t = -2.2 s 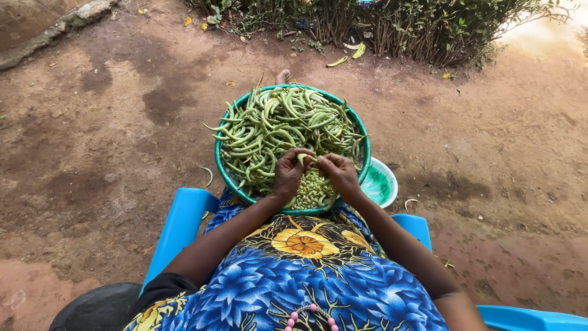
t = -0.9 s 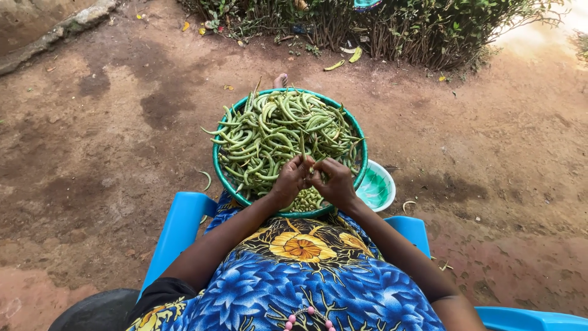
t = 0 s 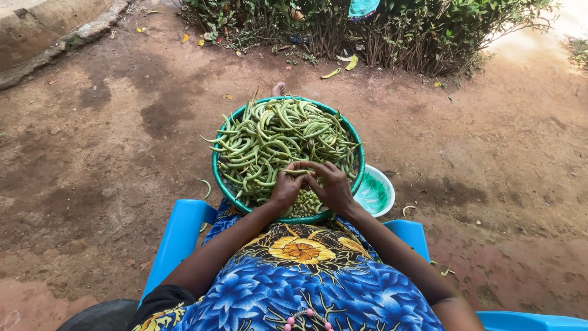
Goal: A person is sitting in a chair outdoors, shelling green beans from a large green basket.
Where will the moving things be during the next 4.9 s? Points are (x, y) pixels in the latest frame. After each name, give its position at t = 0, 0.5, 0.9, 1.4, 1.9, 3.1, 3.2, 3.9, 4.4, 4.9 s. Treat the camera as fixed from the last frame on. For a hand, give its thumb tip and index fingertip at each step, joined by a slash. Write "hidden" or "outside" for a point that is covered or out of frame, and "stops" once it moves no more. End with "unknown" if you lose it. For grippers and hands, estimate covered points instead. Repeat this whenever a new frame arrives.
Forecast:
green bean pod: (298, 172) (305, 169) (305, 172) (301, 175) (303, 176) (303, 172) (296, 169) (303, 174) (304, 170) (321, 182)
left hand: (307, 175)/(310, 164) (310, 171)/(309, 169) (307, 164)/(304, 168) (297, 161)/(302, 171) (300, 160)/(302, 170) (307, 175)/(307, 173) (306, 175)/(304, 172) (315, 170)/(311, 179) (309, 173)/(312, 176) (308, 167)/(308, 172)
right hand: (306, 174)/(304, 163) (313, 171)/(310, 171) (306, 174)/(306, 174) (302, 178)/(303, 183) (305, 174)/(302, 175) (310, 173)/(309, 160) (309, 173)/(304, 166) (316, 174)/(314, 177) (314, 169)/(310, 169) (311, 174)/(313, 178)

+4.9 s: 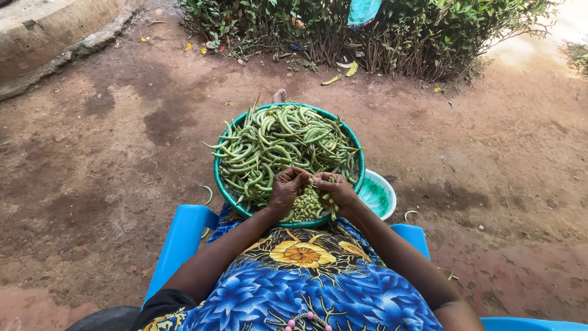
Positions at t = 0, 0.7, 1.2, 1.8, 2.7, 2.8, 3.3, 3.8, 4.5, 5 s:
green bean pod: (322, 187) (314, 180) (320, 171) (308, 174) (312, 172) (311, 172) (309, 177) (305, 184) (313, 182) (308, 181)
right hand: (312, 179)/(314, 183) (311, 176)/(312, 182) (329, 167)/(334, 173) (314, 183)/(313, 177) (316, 172)/(313, 171) (312, 173)/(314, 167) (306, 179)/(306, 176) (305, 184)/(304, 189) (308, 181)/(307, 186) (307, 177)/(308, 186)

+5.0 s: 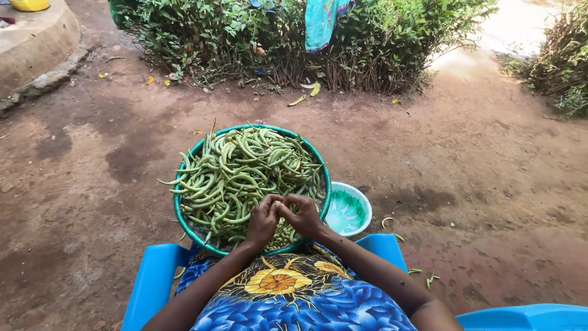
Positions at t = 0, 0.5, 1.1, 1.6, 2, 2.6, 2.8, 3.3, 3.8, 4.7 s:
green bean pod: (279, 205) (403, 207) hidden hidden hidden hidden hidden hidden hidden hidden
green bean pod: hidden hidden hidden hidden hidden hidden hidden (275, 177) (259, 191) (258, 188)
left hand: (276, 201)/(284, 200) (256, 201)/(267, 193) (244, 183)/(249, 179) (259, 192)/(263, 190) (255, 216)/(260, 203) (244, 195)/(244, 195) (265, 204)/(261, 195) (274, 194)/(258, 170) (255, 187)/(256, 178) (262, 189)/(264, 192)
right hand: (277, 201)/(279, 210) (403, 206)/(404, 203) (336, 193)/(332, 189) (283, 190)/(283, 194) (285, 206)/(284, 199) (284, 196)/(288, 196) (298, 188)/(299, 188) (294, 173)/(289, 175) (278, 191)/(269, 187) (276, 206)/(272, 208)

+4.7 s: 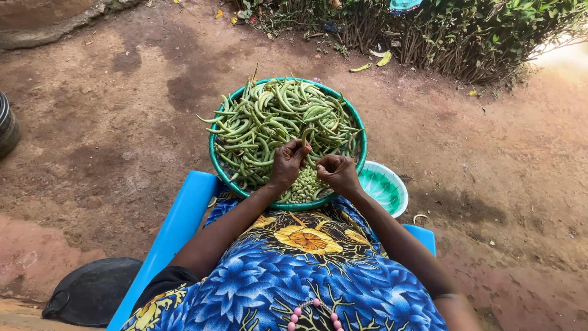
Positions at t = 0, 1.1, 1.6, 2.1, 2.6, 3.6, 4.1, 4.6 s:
green bean pod: (306, 143) (311, 153) (308, 147) (312, 152) (312, 155) (314, 153) (311, 148) (305, 150)
left hand: (310, 146)/(311, 149) (308, 143)/(310, 146) (316, 151)/(315, 152) (323, 159)/(318, 157) (323, 160)/(318, 159) (317, 151)/(314, 152) (319, 153)/(315, 157) (313, 148)/(312, 154)
right hand: (318, 167)/(314, 167) (321, 151)/(311, 170) (318, 156)/(316, 149) (321, 156)/(318, 163) (320, 158)/(317, 162) (321, 154)/(320, 149) (312, 163)/(316, 150) (316, 160)/(312, 157)

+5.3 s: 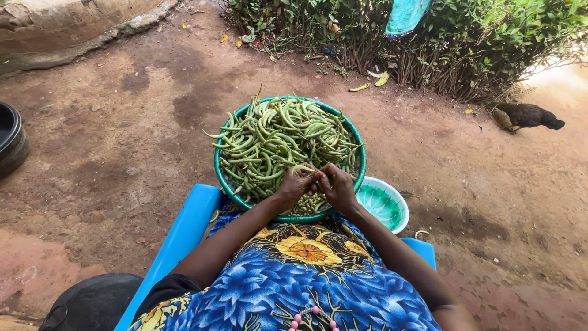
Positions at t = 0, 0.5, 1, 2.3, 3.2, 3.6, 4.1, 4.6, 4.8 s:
green bean pod: (304, 169) (306, 166) (308, 170) (314, 172) (313, 174) (312, 172) (313, 175) (319, 174) (320, 170)
right hand: (321, 173)/(319, 176) (319, 171)/(321, 175) (316, 175)/(320, 184) (321, 170)/(318, 171) (323, 168)/(328, 177) (318, 170)/(317, 172) (321, 173)/(321, 175) (327, 164)/(325, 176) (332, 162)/(329, 169)

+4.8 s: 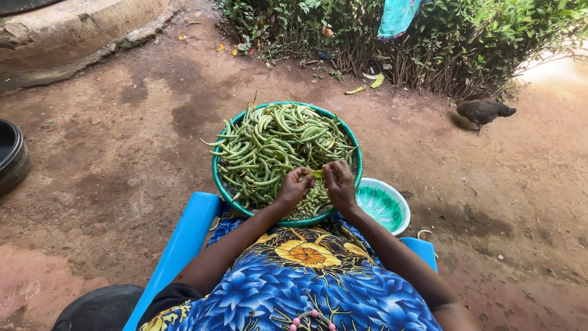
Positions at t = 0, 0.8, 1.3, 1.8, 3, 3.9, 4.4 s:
long curved green bean pod: hidden hidden hidden (317, 160) (315, 164) (323, 167) (332, 166)
left hand: (312, 174)/(315, 174) (298, 183)/(314, 166) (310, 175)/(317, 172) (313, 172)/(310, 170) (301, 164)/(305, 164) (304, 164)/(310, 169) (318, 175)/(313, 173)
right hand: (327, 164)/(324, 171) (329, 186)/(318, 179) (329, 179)/(322, 171) (332, 166)/(327, 158) (328, 163)/(325, 164) (331, 163)/(329, 170) (331, 157)/(324, 164)

